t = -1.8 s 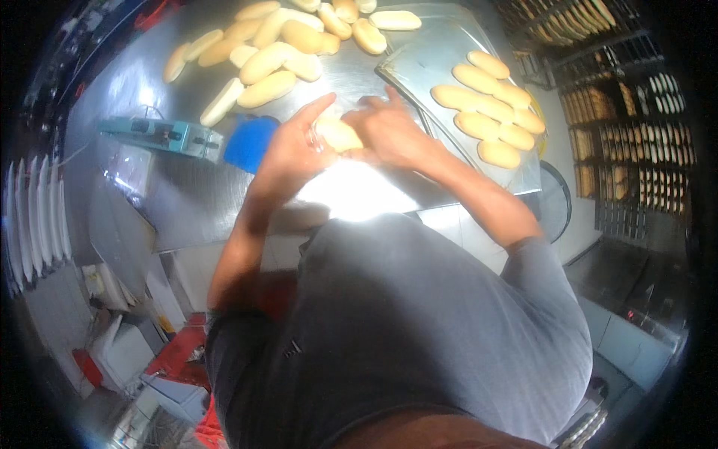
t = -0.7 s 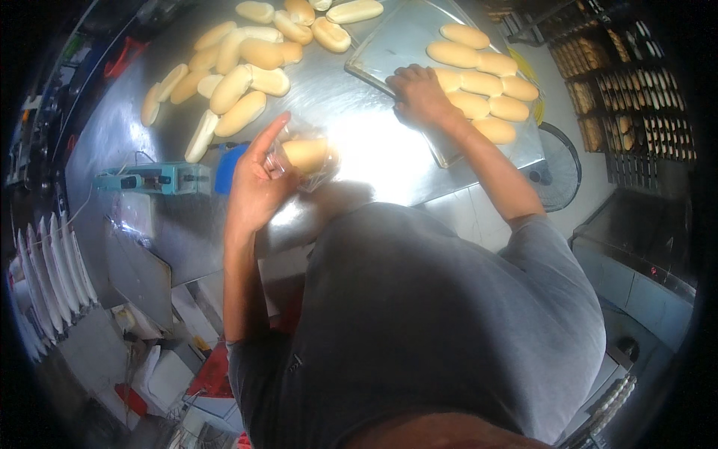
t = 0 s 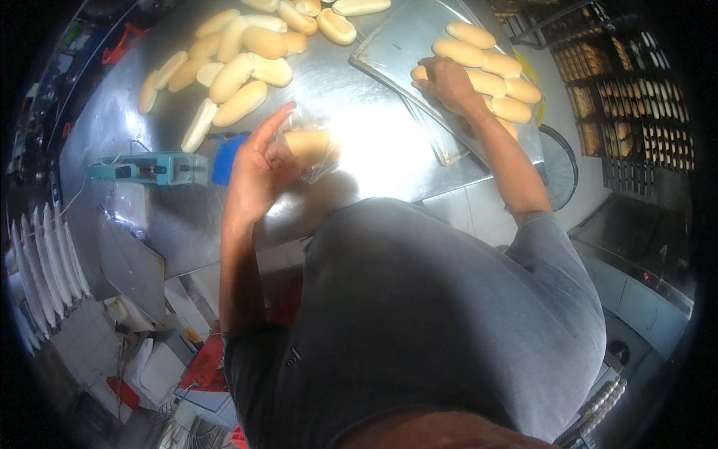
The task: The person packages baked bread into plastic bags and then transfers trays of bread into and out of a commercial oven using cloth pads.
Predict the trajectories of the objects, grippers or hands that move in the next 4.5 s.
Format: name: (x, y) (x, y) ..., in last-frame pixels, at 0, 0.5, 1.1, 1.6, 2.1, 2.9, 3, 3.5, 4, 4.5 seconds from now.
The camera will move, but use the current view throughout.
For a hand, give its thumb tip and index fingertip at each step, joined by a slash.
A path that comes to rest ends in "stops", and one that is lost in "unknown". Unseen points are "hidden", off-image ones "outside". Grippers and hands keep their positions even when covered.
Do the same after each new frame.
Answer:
clear plastic bag of bread rolls: (307, 148) (308, 146) (313, 146) (314, 146) (313, 144) (313, 138) (313, 137) (314, 131) (315, 126) (315, 125)
left hand: (298, 163)/(295, 108) (298, 164)/(296, 109) (302, 163)/(300, 107) (305, 160)/(302, 106) (303, 154)/(303, 107) (311, 148)/(306, 111) (310, 148)/(306, 110) (312, 146)/(311, 110) stops

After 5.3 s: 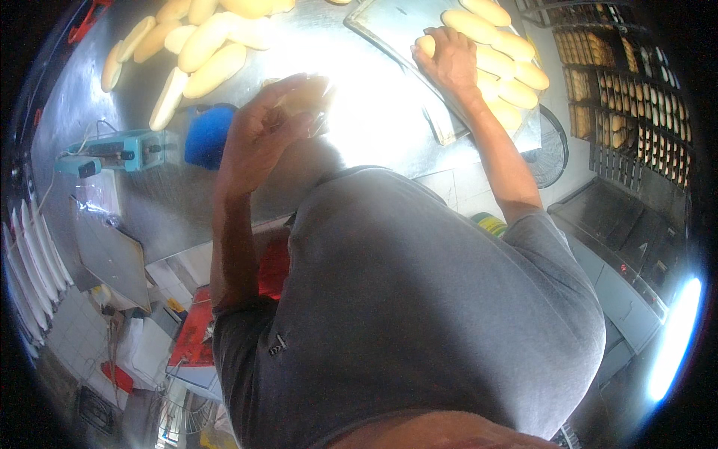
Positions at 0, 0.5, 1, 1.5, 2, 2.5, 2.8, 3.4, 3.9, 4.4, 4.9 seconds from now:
clear plastic bag of bread rolls: (303, 100) (301, 98) (303, 97) (303, 96) (304, 96) (306, 96) (302, 95) (309, 104) (297, 127) (292, 155) (293, 169)
oblong golden bread roll: (441, 51) (441, 51) (441, 50) (440, 51) (440, 48) (440, 46) (438, 44) (442, 49) (442, 49) (437, 39) (283, 154)
left hand: (306, 119)/(306, 80) (307, 118)/(307, 81) (311, 118)/(311, 81) (313, 117)/(313, 79) (320, 116)/(319, 83) (322, 113)/(322, 83) (318, 115)/(319, 79) (299, 128)/(294, 76) (282, 145)/(274, 95) (279, 177)/(269, 121) (284, 178)/(261, 119)
right hand: (418, 48)/(431, 33) (418, 48)/(432, 32) (418, 48)/(431, 32) (418, 47)/(431, 31) (416, 44)/(430, 28) (416, 43)/(430, 27) (415, 43)/(429, 28) (333, 120)/(331, 51) (317, 117)/(319, 89) (441, 52)/(433, 28) (300, 183)/(272, 121)

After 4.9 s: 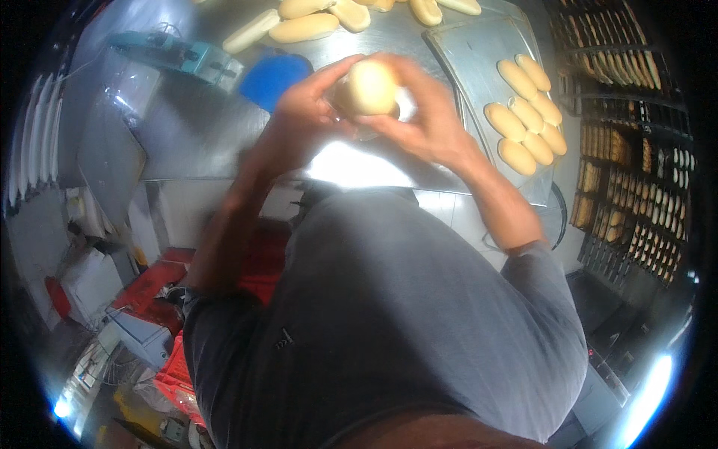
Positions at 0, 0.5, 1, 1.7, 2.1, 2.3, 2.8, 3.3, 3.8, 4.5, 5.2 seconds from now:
clear plastic bag of bread rolls: (365, 110) (353, 103) (313, 102) (202, 104) (197, 132) (194, 136) (184, 90) (168, 81) (158, 75) (151, 87) (157, 84)
teal heat sealer: (177, 56) (177, 56) (177, 56) (177, 56) (177, 56) (177, 56) (176, 35) (201, 33) (205, 32) (223, 69) (184, 51)
left hand: (350, 117)/(356, 62) (343, 124)/(349, 88) (317, 97)/(305, 44) (189, 121)/(194, 90) (176, 142)/(182, 118) (176, 143)/(180, 125) (159, 101)/(167, 87) (142, 91)/(151, 81) (134, 75)/(120, 73) (163, 15)/(165, 8) (143, 55)/(140, 57)
right hand: (365, 124)/(372, 62) (375, 118)/(388, 81) (339, 103)/(345, 93) (204, 47)/(217, 53) (213, 85)/(221, 91) (206, 90)/(218, 94) (198, 43)/(203, 39) (181, 38)/(185, 35) (175, 33)/(181, 34) (158, 26)/(168, 30) (146, 57)/(168, 19)

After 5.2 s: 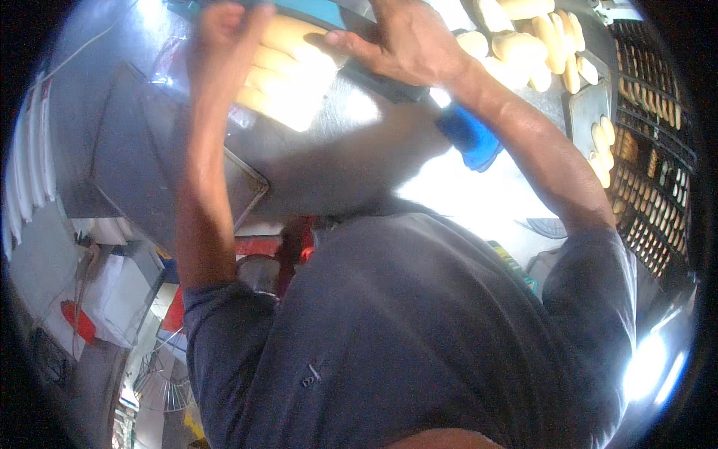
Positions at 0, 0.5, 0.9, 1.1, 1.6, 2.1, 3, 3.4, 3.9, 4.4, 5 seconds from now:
clear plastic bag of bread rolls: (286, 70) (289, 71) (259, 80) (311, 175) (583, 291) outside hidden hidden hidden hidden hidden
teal heat sealer: (320, 22) (301, 12) (266, 23) (266, 23) hidden hidden hidden hidden hidden hidden hidden
gray-brown cloth pad: hidden hidden hidden hidden hidden (528, 287) (528, 287) (528, 287) (524, 270) (524, 270) (549, 255)
left hand: (260, 14)/(237, 16) (273, 60)/(283, 44) (229, 75)/(234, 62) (290, 181)/(309, 116) (587, 278)/(612, 241) (577, 296)/(578, 298) (600, 276)/(594, 279) (610, 266)/(605, 267) (573, 295)/(570, 297) (551, 292)/(551, 294) (581, 277)/(576, 277)
right hand: (339, 32)/outside (330, 40)/outside (360, 54)/outside (527, 223)/(539, 130) (600, 318)/(619, 298) outside (539, 444)/(532, 444) (592, 314)/(585, 312) (547, 296)/(536, 293) (551, 299)/(545, 303) (563, 304)/(554, 307)

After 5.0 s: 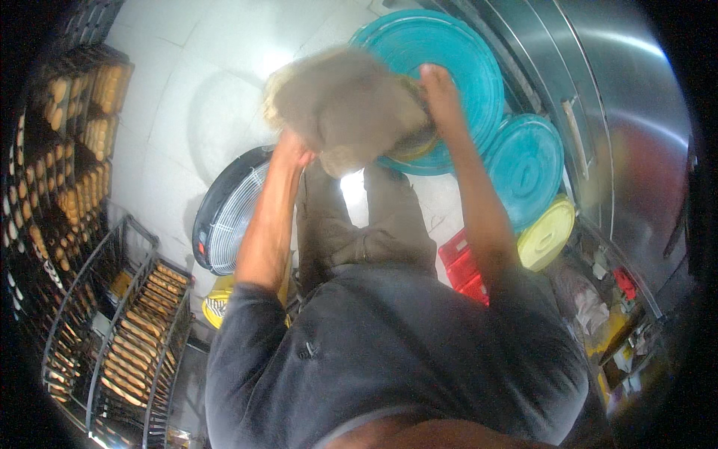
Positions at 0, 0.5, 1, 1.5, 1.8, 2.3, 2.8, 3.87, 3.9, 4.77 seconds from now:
gray-brown cloth pad: (346, 110) (299, 147) (253, 41) outside hidden hidden outside hidden hidden hidden
yellow-edged dark cloth pad: (415, 126) (381, 108) (144, 26) hidden outside hidden hidden hidden hidden hidden
left hand: (310, 106)/(321, 100) (260, 157)/(270, 145) (157, 42)/(177, 24) unknown
right hand: (409, 76)/(428, 64) (388, 117)/(384, 103) (121, 27)/(144, 2) unknown

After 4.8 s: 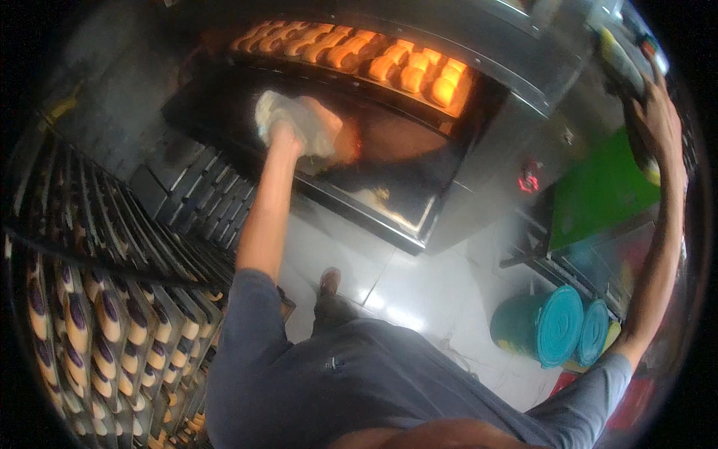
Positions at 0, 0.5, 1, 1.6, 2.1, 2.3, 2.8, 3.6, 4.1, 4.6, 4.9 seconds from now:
gray-brown cloth pad: (296, 123) (324, 74) (313, 76) (224, 140) (253, 377) outside outside outside hidden hidden hidden
yellow-edged dark cloth pad: (626, 95) (483, 136) (344, 94) (329, 142) (429, 287) (454, 330) (457, 404) outside hidden hidden hidden
metal tray of purple-filled bread: (337, 48) (315, 50) (308, 47) (263, 84) (278, 329) (294, 439) outside hidden hidden hidden hidden
left hand: (286, 109)/(295, 102) (313, 54)/(324, 54) (311, 60)/(323, 60) (206, 128)/(221, 118) (224, 388)/(222, 355) outside/(255, 444) outside outside unknown
right hand: (639, 97)/(641, 72) (483, 143)/(491, 143) (356, 70)/(349, 77) (333, 119)/(331, 120) (436, 276)/(414, 246) (463, 331)/(434, 289) (461, 416)/(423, 389) outside unknown

